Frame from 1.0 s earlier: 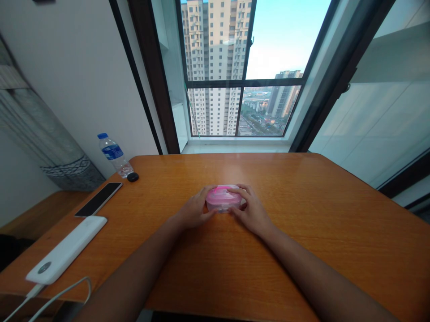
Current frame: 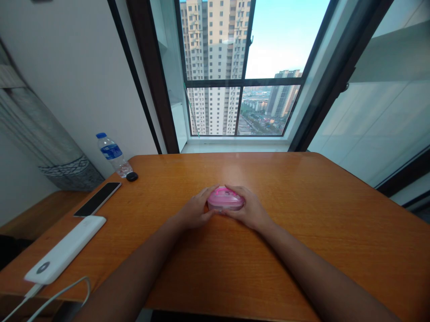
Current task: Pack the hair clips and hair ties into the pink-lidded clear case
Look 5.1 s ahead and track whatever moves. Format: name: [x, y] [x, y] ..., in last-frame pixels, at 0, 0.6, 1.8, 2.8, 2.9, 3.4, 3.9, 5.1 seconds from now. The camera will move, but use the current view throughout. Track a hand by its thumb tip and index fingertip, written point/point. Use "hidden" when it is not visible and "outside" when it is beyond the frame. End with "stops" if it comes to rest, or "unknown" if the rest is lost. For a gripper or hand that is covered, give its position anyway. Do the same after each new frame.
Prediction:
clear plastic case with pink handle: [225, 199] [224, 197] [271, 176] stops
pink oval tray: [225, 198] [224, 196] [271, 174] stops
left hand: [218, 211]/[220, 186] [217, 209]/[219, 185] [210, 203]/[206, 190] [210, 203]/[205, 189] unknown
right hand: [222, 212]/[225, 186] [221, 209]/[225, 186] [266, 179]/[275, 171] unknown

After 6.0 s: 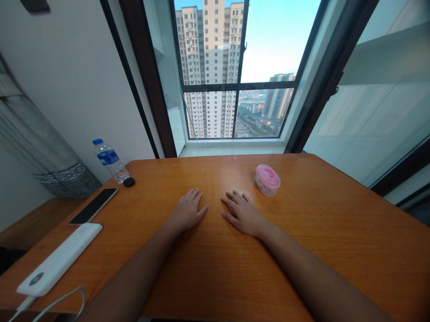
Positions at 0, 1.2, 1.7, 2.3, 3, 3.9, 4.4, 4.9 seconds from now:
clear plastic case with pink handle: [267, 181] [265, 177] [249, 180] [217, 198] [217, 202] [216, 201] [224, 199] [222, 200]
pink oval tray: [268, 177] [265, 176] [249, 177] [217, 193] [218, 200] [216, 199] [223, 199] [223, 197]
left hand: [208, 207]/[202, 193] [208, 207]/[202, 193] [208, 207]/[202, 193] [213, 208]/[206, 183] [221, 218]/[216, 191] [221, 217]/[216, 192] [219, 215]/[207, 181] [218, 213]/[209, 182]
right hand: [224, 215]/[222, 200] [261, 182]/[270, 172] [252, 183]/[252, 176] [227, 206]/[223, 189] [227, 211]/[222, 193] [227, 211]/[220, 192] [232, 196]/[234, 181] [227, 202]/[230, 187]

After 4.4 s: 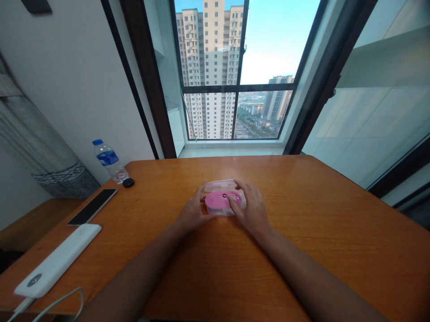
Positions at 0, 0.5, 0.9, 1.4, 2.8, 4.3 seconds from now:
pink oval tray: [222, 199] [222, 198] [222, 197] [219, 200] [212, 205] [211, 208]
bunch of small hair ties: [224, 195] [223, 194] [223, 193] [220, 195] [213, 204] [220, 220]
left hand: [218, 216]/[207, 182] [217, 214]/[208, 183] [216, 214]/[211, 187] [216, 209]/[213, 191] [211, 207]/[204, 188] [212, 212]/[208, 189]
right hand: [231, 197]/[234, 182] [226, 203]/[229, 188] [226, 204]/[229, 188] [223, 208]/[226, 189] [227, 202]/[216, 206] [222, 206]/[213, 214]

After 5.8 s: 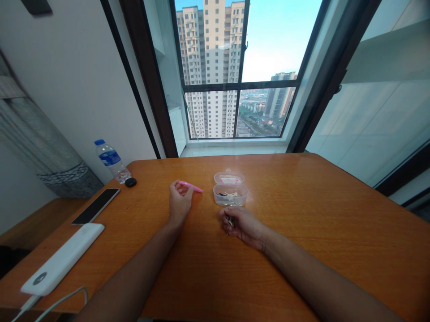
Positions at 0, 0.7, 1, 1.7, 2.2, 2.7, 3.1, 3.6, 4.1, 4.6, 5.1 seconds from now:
clear plastic case with pink handle: [230, 192] [230, 192] [230, 192] [230, 192] [230, 192] [230, 192] [230, 193] [224, 198] [226, 197] [223, 197] [216, 200]
bunch of small hair ties: [229, 221] hidden hidden hidden [191, 227] stops
bunch of metallic hair clips: [228, 195] [228, 195] [228, 195] [228, 195] [228, 195] [228, 195] [229, 196] [225, 203] [228, 199] [225, 201] [218, 206]
left hand: [191, 185]/[181, 181] [191, 190]/[177, 182] [191, 194]/[181, 184] [193, 194]/[185, 182] [193, 194]/[184, 182] [194, 191]/[188, 181] [213, 200]/[211, 186] [213, 200]/[217, 188] [215, 206]/[218, 191] [212, 206]/[214, 191] [198, 199]/[209, 189]
right hand: [224, 211]/[222, 215] [224, 233]/[231, 232] [224, 232]/[229, 232] [187, 233]/[190, 230] [188, 237]/[178, 225] [242, 194]/[242, 184] [240, 194]/[240, 180] [235, 202]/[233, 184] [242, 193]/[235, 186] [239, 201]/[230, 193] [229, 212]/[220, 201]

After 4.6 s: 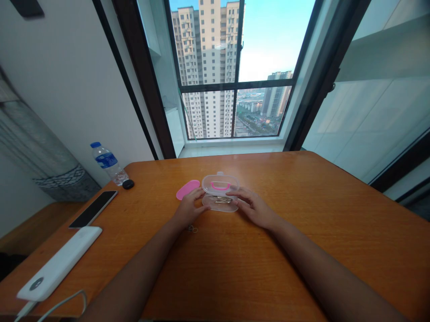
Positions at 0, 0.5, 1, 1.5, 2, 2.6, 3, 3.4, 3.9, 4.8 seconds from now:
clear plastic case with pink handle: [220, 197] [213, 200] [202, 202] [204, 200] [228, 198] [227, 196] [227, 196] [225, 192] stops
black hair clip: hidden hidden hidden [199, 213] [199, 213] [199, 213] [199, 213] [197, 212] [197, 209] [220, 209]
black hair clip: hidden hidden hidden [204, 216] [204, 216] [204, 216] [204, 216] [204, 216] [202, 209] [223, 213]
bunch of metallic hair clips: [222, 200] [215, 206] [203, 221] [202, 231] stops
left hand: [210, 206]/[212, 191] [195, 200]/[206, 189] [184, 191]/[193, 189] [182, 189]/[191, 187] [207, 210]/[215, 196] [202, 203]/[211, 197] [194, 203]/[201, 204] [197, 216]/[193, 211] [194, 213]/[192, 214] [222, 214]/[222, 216]
right hand: [236, 200]/[227, 193] [226, 211]/[217, 201] [214, 224]/[203, 213] [218, 217]/[207, 211] [239, 190]/[237, 181] [242, 188]/[243, 180] [233, 200]/[237, 182] [234, 198]/[240, 180] [238, 195]/[242, 180] [227, 207]/[226, 207]

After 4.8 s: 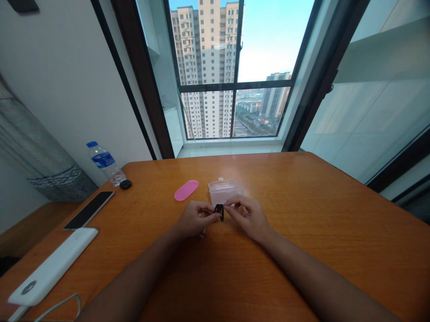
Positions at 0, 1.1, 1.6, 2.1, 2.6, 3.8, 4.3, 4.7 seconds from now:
black hair clip: [218, 210] [209, 199] [198, 193] [185, 191] [213, 205] [216, 202] [220, 206] [215, 198]
black hair clip: [222, 214] [230, 196] [235, 194] [239, 197] [236, 197] [223, 204] [223, 205] [218, 198]
left hand: [220, 215]/[220, 217] [216, 204]/[214, 205] [206, 195]/[203, 196] [198, 190]/[197, 199] [216, 210]/[215, 213] [218, 209]/[219, 207] [220, 214]/[224, 211] [213, 204]/[217, 203]
right hand: [226, 208]/[225, 208] [228, 201]/[227, 197] [236, 197]/[233, 203] [235, 200]/[228, 205] [234, 200]/[225, 200] [226, 206]/[225, 195] [224, 208]/[225, 201] [234, 197]/[234, 184]

